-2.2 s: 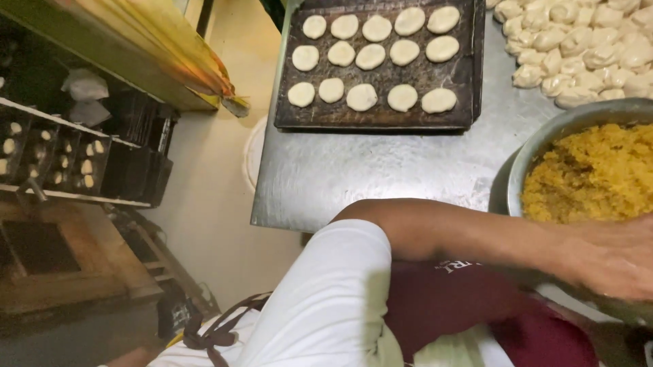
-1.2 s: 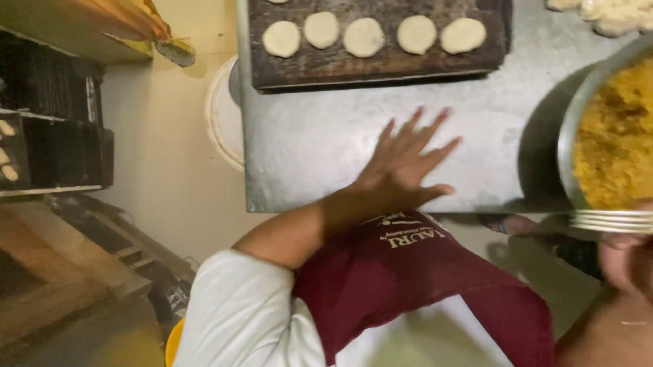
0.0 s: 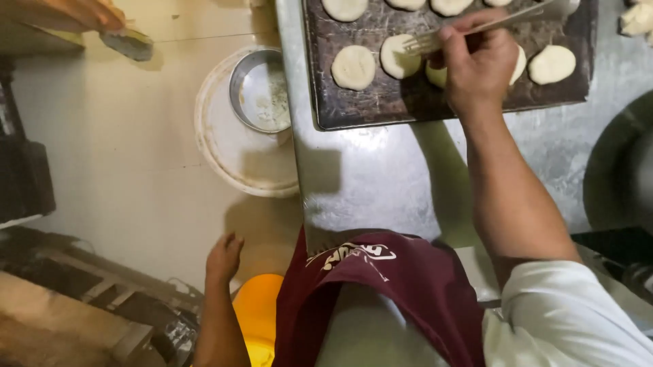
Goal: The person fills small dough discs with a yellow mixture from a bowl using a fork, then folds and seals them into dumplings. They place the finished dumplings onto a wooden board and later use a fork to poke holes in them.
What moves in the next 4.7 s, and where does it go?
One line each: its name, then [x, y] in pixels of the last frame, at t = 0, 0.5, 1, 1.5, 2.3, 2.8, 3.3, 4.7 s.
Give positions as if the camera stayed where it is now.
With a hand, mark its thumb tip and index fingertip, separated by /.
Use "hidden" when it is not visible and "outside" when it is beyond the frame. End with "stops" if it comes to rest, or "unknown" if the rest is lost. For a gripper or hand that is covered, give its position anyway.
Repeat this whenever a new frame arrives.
metal fork: [480, 26] [493, 53] [535, 47] [591, 35] outside hidden hidden hidden
left hand: [241, 238]/[233, 234] [239, 247]/[231, 246] [251, 230]/[244, 226] [292, 251]/[288, 248] [313, 260]/[303, 261] [308, 264]/[294, 261] [279, 261]/[266, 254] [262, 280]/[250, 276]
right hand: [449, 26]/[461, 30] [486, 46]/[491, 48] [556, 26]/[553, 39] [592, 24]/[594, 31] outside outside unknown

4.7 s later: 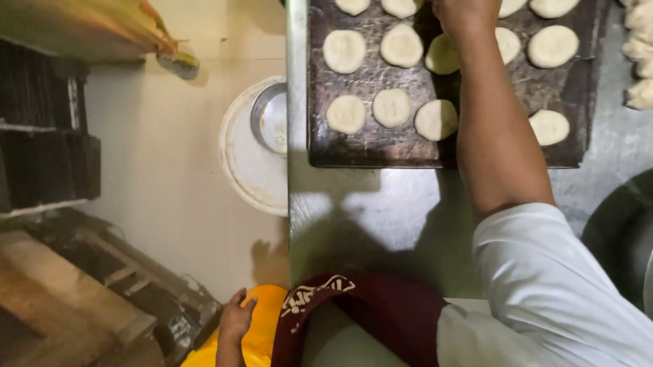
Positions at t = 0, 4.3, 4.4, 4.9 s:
stack of pink plastic cups: hidden [251, 171] [235, 180] [157, 205]
green-handled pastry brush: hidden hidden [412, 60] [449, 67]
left hand: [253, 295]/[243, 288] [289, 210]/[213, 146] [253, 202]/[226, 147] [184, 225]/[136, 169]

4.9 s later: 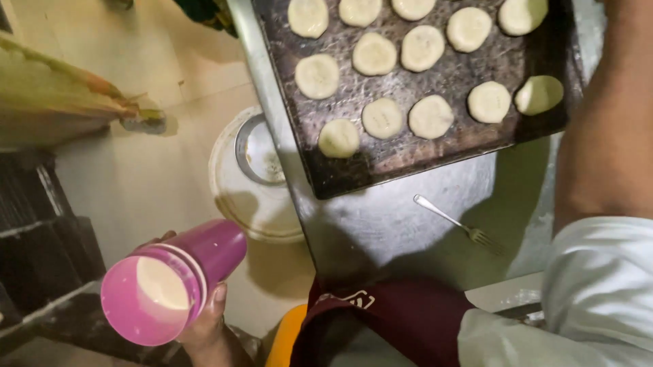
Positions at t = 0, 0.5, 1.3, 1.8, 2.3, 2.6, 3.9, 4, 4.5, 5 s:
stack of pink plastic cups: [175, 281] [153, 338] [154, 344] outside [295, 180] outside outside outside outside outside
green-handled pastry brush: [411, 49] [440, 44] [462, 83] [477, 108] [585, 84] outside outside outside outside hidden
left hand: [209, 291]/[142, 253] [205, 333]/[134, 309] [197, 346]/[119, 325] [268, 356]/outside [323, 188]/[269, 159] [375, 21]/outside outside/[651, 20] outside outside [275, 144]/[265, 144]
right hand: [357, 9]/[360, 3] [476, 39]/[483, 44] unknown

